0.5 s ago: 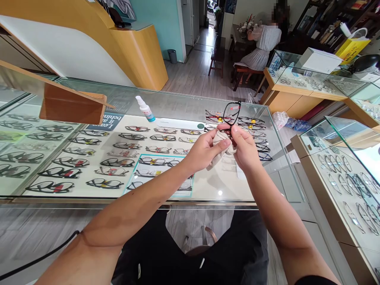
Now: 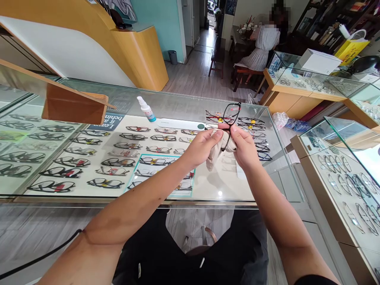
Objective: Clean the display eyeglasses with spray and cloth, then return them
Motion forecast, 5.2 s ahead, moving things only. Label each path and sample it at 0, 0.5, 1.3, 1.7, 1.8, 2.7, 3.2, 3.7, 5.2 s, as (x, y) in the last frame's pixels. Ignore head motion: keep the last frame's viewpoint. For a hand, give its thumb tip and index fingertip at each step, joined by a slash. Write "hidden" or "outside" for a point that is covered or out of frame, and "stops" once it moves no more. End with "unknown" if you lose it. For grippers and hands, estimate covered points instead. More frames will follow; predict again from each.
left hand: (226, 130)/(225, 141) (231, 142)/(230, 132) (231, 142)/(232, 133) (223, 129)/(228, 133) (226, 135)/(231, 133) (223, 129)/(226, 133) (227, 133)/(231, 130) (226, 137)/(229, 131) (223, 129)/(228, 136)
right hand: (231, 126)/(218, 127) (230, 128)/(218, 131) (231, 126)/(221, 129) (229, 129)/(222, 138) (232, 128)/(221, 131) (228, 131)/(222, 143) (231, 128)/(221, 133) (230, 128)/(226, 141) (230, 129)/(227, 143)

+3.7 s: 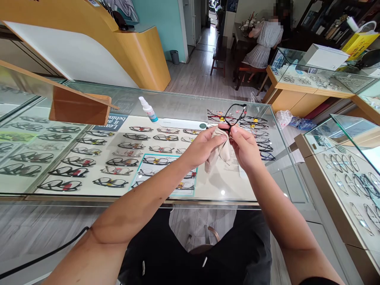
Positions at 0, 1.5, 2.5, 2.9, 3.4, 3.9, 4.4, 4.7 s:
black-framed eyeglasses: (230, 126) (229, 127) (231, 135) (231, 137) (217, 114) (236, 1) outside outside
cream cleaning cloth: (219, 150) (220, 152) (183, 145) (167, 142) hidden hidden hidden hidden
left hand: (228, 136)/(231, 130) (225, 128)/(230, 135) (195, 115)/(190, 111) (227, 145)/(222, 119) (214, 121)/(198, 100) (233, 21)/outside (226, 9)/outside (226, 8)/outside
right hand: (232, 128)/(227, 141) (231, 128)/(228, 143) (236, 131)/(227, 141) (233, 131)/(228, 143) (242, 128)/(254, 106) (253, 42)/outside (248, 10)/outside (258, 7)/outside

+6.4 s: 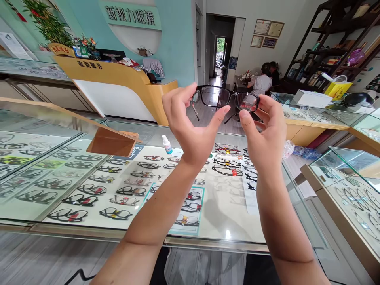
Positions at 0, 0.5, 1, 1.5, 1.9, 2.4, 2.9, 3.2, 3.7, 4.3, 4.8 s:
black-framed eyeglasses: (232, 97) (231, 99) (230, 99) (231, 97) (232, 97) (237, 95) (250, 137) (232, 155) (235, 168) (232, 170) (231, 159)
left hand: (228, 110)/(196, 83) (229, 111)/(200, 87) (228, 109)/(199, 88) (225, 107)/(198, 88) (227, 109)/(198, 85) (227, 109)/(194, 79) (232, 140)/(208, 120) (222, 155)/(206, 140) (227, 170)/(218, 154) (228, 172)/(219, 153) (229, 166)/(228, 164)
right hand: (243, 116)/(257, 93) (240, 116)/(251, 98) (244, 115)/(255, 97) (245, 113)/(258, 95) (242, 114)/(258, 93) (263, 110)/(281, 79) (278, 131)/(270, 125) (254, 149)/(248, 144) (235, 167)/(233, 165) (232, 168)/(231, 171) (231, 162)/(230, 163)

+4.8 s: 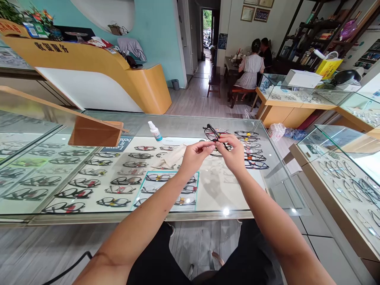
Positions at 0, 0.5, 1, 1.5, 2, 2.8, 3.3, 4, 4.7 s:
black-framed eyeglasses: (215, 137) (210, 140) (217, 158) (218, 161) stops
thin dark eyeglasses with red tag: (217, 154) (217, 154) (217, 154) (217, 154) (214, 152) (205, 146) (210, 141) (211, 143) (218, 138)
left hand: (215, 146)/(215, 145) (210, 142)/(207, 141) (215, 155)/(215, 158) (215, 158)/(214, 162) (208, 147)/(207, 151) (210, 147)/(211, 155) (212, 144)/(208, 149) (205, 143)/(201, 150) (214, 149)/(216, 144)
right hand: (217, 143)/(217, 143) (210, 149)/(206, 144) (245, 131)/(241, 135) (226, 138)/(223, 142) (220, 151)/(218, 151) (215, 142)/(212, 141) (215, 142)/(214, 143) (223, 148)/(224, 149) (222, 138)/(220, 141)

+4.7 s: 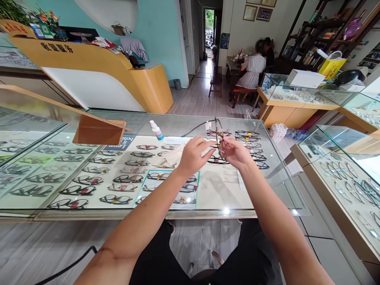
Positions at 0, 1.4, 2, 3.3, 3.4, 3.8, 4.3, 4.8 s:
thin dark eyeglasses with red tag: (218, 138) (217, 136) (216, 142) (211, 139) (211, 139) (211, 138) (208, 139) (208, 139)
small white spray bottle: (157, 131) (157, 131) (157, 131) (155, 131) (155, 130) (173, 133) (182, 140) (190, 144)
left hand: (214, 149)/(216, 144) (214, 151)/(202, 123) (214, 152)/(212, 138) (161, 133)/(157, 130) (160, 133)/(157, 131) (167, 120)/(179, 132) (174, 121)/(187, 147) (194, 130)/(196, 147)
right hand: (222, 138)/(221, 140) (223, 145)/(222, 146) (223, 147)/(223, 150) (213, 148)/(217, 138) (213, 148)/(216, 138) (213, 147)/(216, 138) (209, 150)/(212, 141) (209, 150)/(211, 141)

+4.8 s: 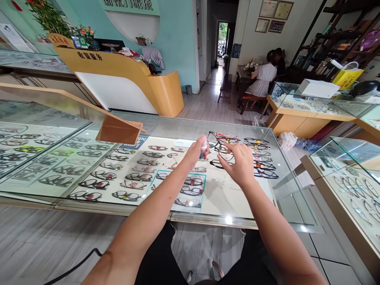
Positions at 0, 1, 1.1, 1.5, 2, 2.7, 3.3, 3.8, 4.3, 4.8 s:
thin dark eyeglasses with red tag: (220, 144) (222, 143) (223, 143) (227, 141) (227, 142) (227, 141) (228, 141) (227, 141) (222, 143) (218, 145)
cream cleaning cloth: (186, 158) (186, 158) (186, 158) (186, 158) (186, 158) (194, 152) (192, 148) (203, 145) (210, 144) (212, 149)
small white spray bottle: (203, 148) (217, 154) (215, 154) (191, 144) (176, 137) stops
left hand: (206, 135)/(207, 151) (220, 146)/(215, 161) (216, 142)/(214, 158) unknown
right hand: (220, 155)/(223, 146) (221, 152)/(225, 145) (221, 151)/(226, 144) (226, 150)/(230, 142) (226, 150)/(230, 142) (226, 149)/(230, 142) (226, 149)/(231, 142) (225, 149)/(230, 142) (222, 151)/(226, 145) (216, 155)/(221, 147)

